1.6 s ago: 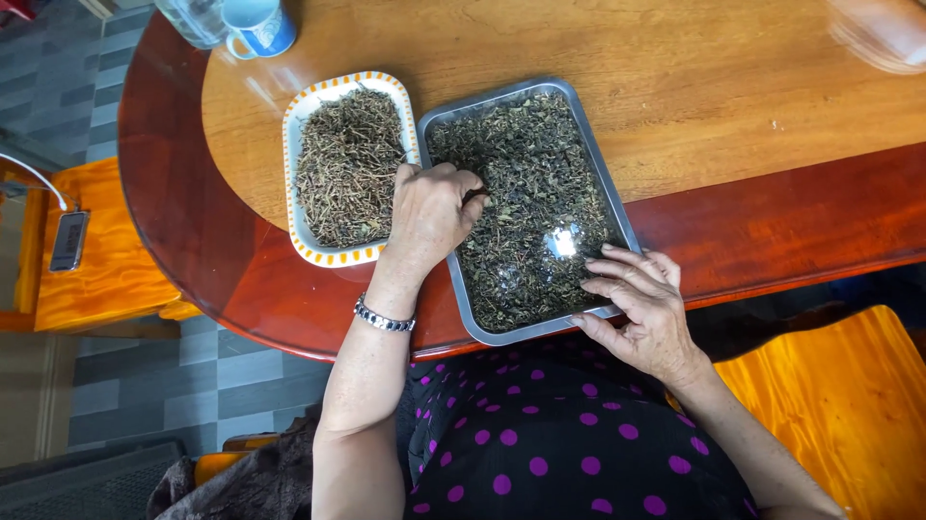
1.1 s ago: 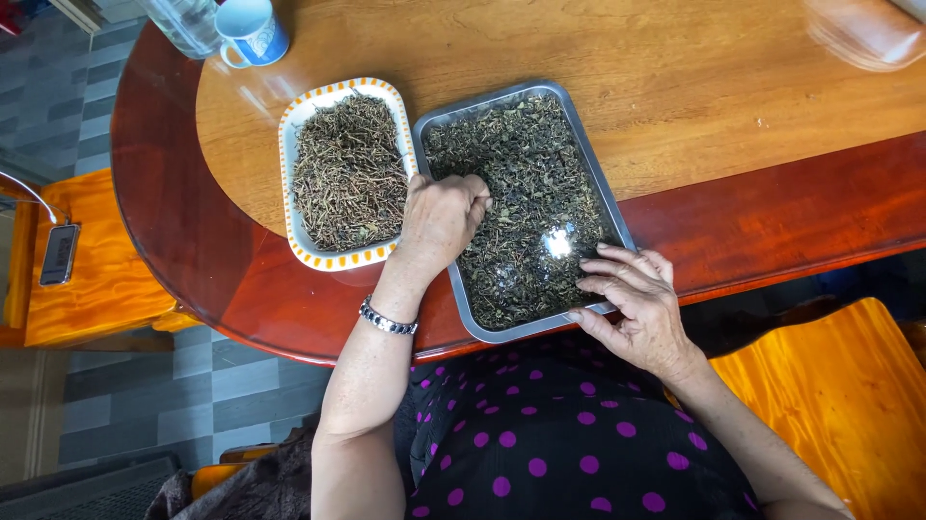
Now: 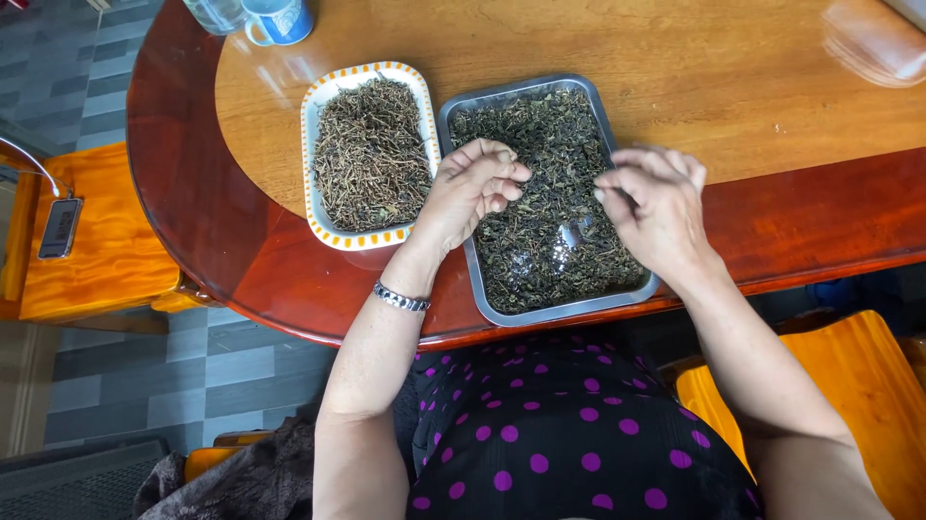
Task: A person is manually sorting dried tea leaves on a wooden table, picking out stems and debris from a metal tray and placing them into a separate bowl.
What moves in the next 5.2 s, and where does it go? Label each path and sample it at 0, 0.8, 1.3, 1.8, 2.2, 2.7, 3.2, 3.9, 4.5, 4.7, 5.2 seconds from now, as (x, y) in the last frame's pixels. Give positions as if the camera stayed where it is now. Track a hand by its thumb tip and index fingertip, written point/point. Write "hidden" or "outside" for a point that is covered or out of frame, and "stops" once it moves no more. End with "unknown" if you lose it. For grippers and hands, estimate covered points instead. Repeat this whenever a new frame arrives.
left hand: (507, 155)/(513, 155) (514, 159)/(521, 150) (543, 189)/(545, 168) (532, 161)/(535, 160) (505, 143)/(508, 150) (559, 216)/(562, 201) (556, 208)/(557, 210) (533, 178)/(532, 168) (543, 178)/(551, 164) (561, 215)/(561, 195) (520, 155)/(523, 160)
right hand: (604, 191)/(600, 186) (565, 166)/(564, 159) (564, 183)/(561, 187) (575, 200)/(571, 186) (564, 216)/(564, 203) (571, 220)/(572, 208) (565, 221)/(566, 210) (558, 241)/(559, 239) (563, 232)/(559, 233) (566, 212)/(565, 214) (544, 230)/(537, 222)

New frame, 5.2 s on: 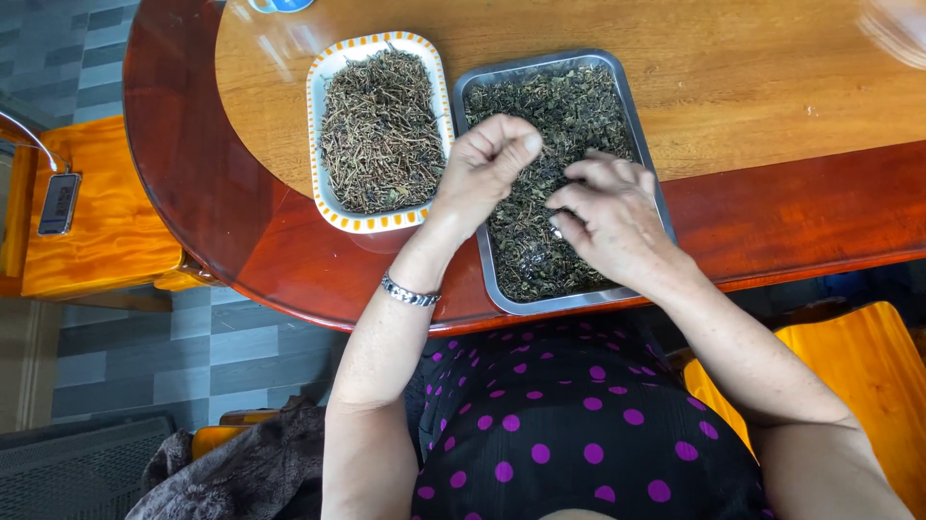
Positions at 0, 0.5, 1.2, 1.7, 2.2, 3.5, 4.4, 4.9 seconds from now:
left hand: (540, 136)/(543, 141) (539, 139)/(539, 142) (578, 192)/(576, 190) (517, 123)/(523, 131) (552, 165)/(556, 153) (552, 208)/(551, 208) (564, 200)/(563, 198) (571, 167)/(555, 188)
right hand: (560, 216)/(553, 208) (559, 220)/(561, 217) (579, 198)/(582, 199) (516, 259)/(505, 232) (610, 215)/(607, 202) (592, 220)/(596, 218) (607, 232)/(615, 228) (593, 222)/(600, 223)

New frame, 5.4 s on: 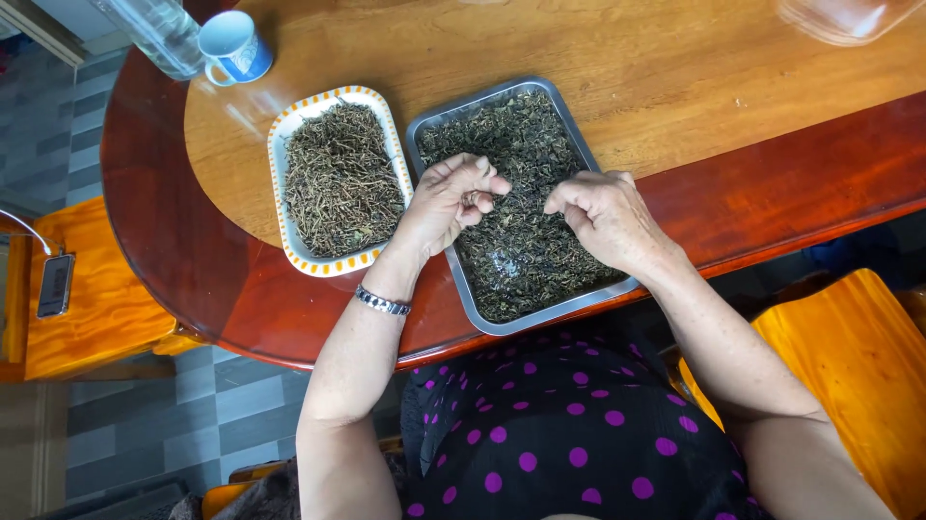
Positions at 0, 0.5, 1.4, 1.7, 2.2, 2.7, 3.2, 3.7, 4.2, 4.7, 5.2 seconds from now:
left hand: (489, 159)/(492, 172) (500, 175)/(509, 173) (482, 157)/(507, 174) (485, 164)/(505, 179) (497, 166)/(508, 170) (501, 188)/(506, 185) (483, 188)/(481, 172) (504, 205)/(501, 205) (476, 202)/(479, 204) (478, 189)/(496, 187) (490, 176)/(492, 172)
right hand: (563, 206)/(549, 213) (535, 212)/(533, 218) (517, 171)/(520, 152) (520, 178)/(530, 180) (518, 209)/(522, 205) (547, 185)/(544, 181) (508, 174)/(507, 170) (522, 186)/(524, 182) (515, 180)/(516, 176) (523, 171)/(519, 155) (521, 173)/(517, 169)

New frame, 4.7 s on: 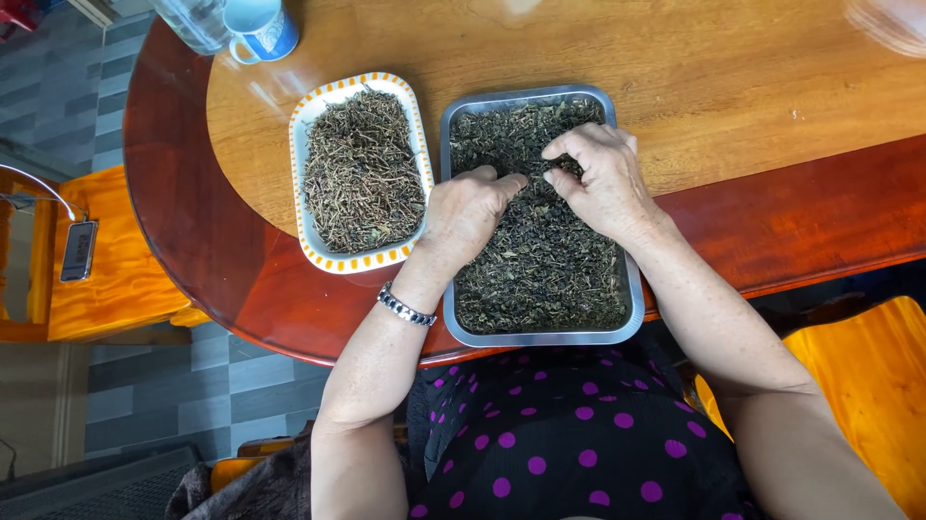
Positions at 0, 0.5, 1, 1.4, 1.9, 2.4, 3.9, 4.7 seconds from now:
small bunch of tea stems: hidden hidden hidden hidden (488, 169) (485, 187) (467, 182) (482, 181)
left hand: (501, 190)/(521, 189) (515, 179)/(518, 174) (517, 184)/(518, 174) (518, 169)/(517, 160) (508, 158)/(510, 153) (492, 154)/(509, 160) (471, 149)/(477, 140) (520, 179)/(518, 155)
right hand: (551, 173)/(548, 157) (549, 175)/(544, 171) (547, 168)/(549, 166) (523, 170)/(523, 165) (529, 160)/(526, 155) (524, 158)/(521, 156) (518, 185)/(516, 185) (526, 164)/(524, 162)

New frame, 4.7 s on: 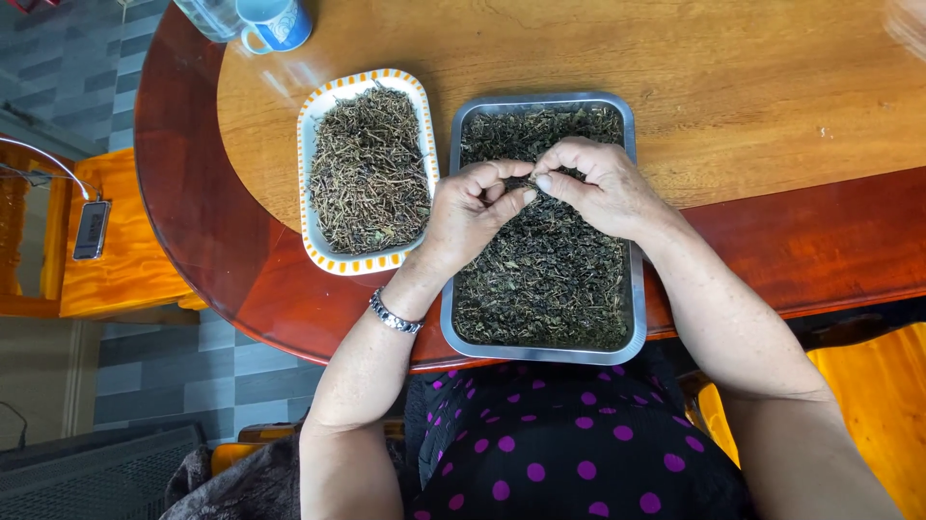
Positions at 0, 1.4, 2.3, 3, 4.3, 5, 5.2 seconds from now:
small bunch of tea stems: (492, 194) (356, 129) hidden hidden hidden hidden hidden
left hand: (531, 194)/(530, 170) (386, 117)/(363, 108) (514, 159)/(510, 166) (500, 104)/(505, 116) (527, 104)/(542, 114) (517, 137)/(521, 135) (516, 134)/(519, 137)
right hand: (538, 178)/(536, 176) (561, 148)/(561, 153) (557, 170)/(556, 166) (560, 154)/(560, 156) (574, 133)/(573, 131) (566, 160)/(562, 160) (563, 193)/(560, 188)

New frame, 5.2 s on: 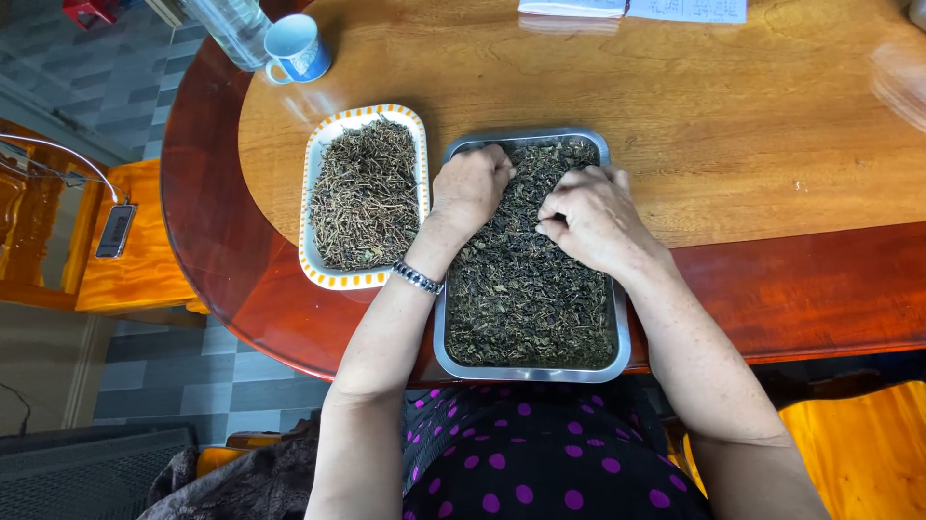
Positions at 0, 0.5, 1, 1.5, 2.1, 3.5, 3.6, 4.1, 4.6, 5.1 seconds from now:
left hand: (507, 167)/(511, 170) (475, 145)/(477, 149) (510, 173)/(511, 159) (540, 229)/(546, 222) (507, 197)/(518, 188) (515, 185)/(522, 186) (503, 171)/(511, 175) (485, 165)/(484, 157) (495, 166)/(497, 158) (508, 179)/(508, 168)
right hand: (545, 225)/(543, 220) (546, 221)/(548, 225) (539, 203)/(536, 205) (556, 187)/(552, 180) (580, 181)/(560, 175) (562, 179)/(563, 177) (561, 179)/(559, 177) (550, 202)/(538, 201) (536, 239)/(531, 240) (532, 239)/(525, 237)

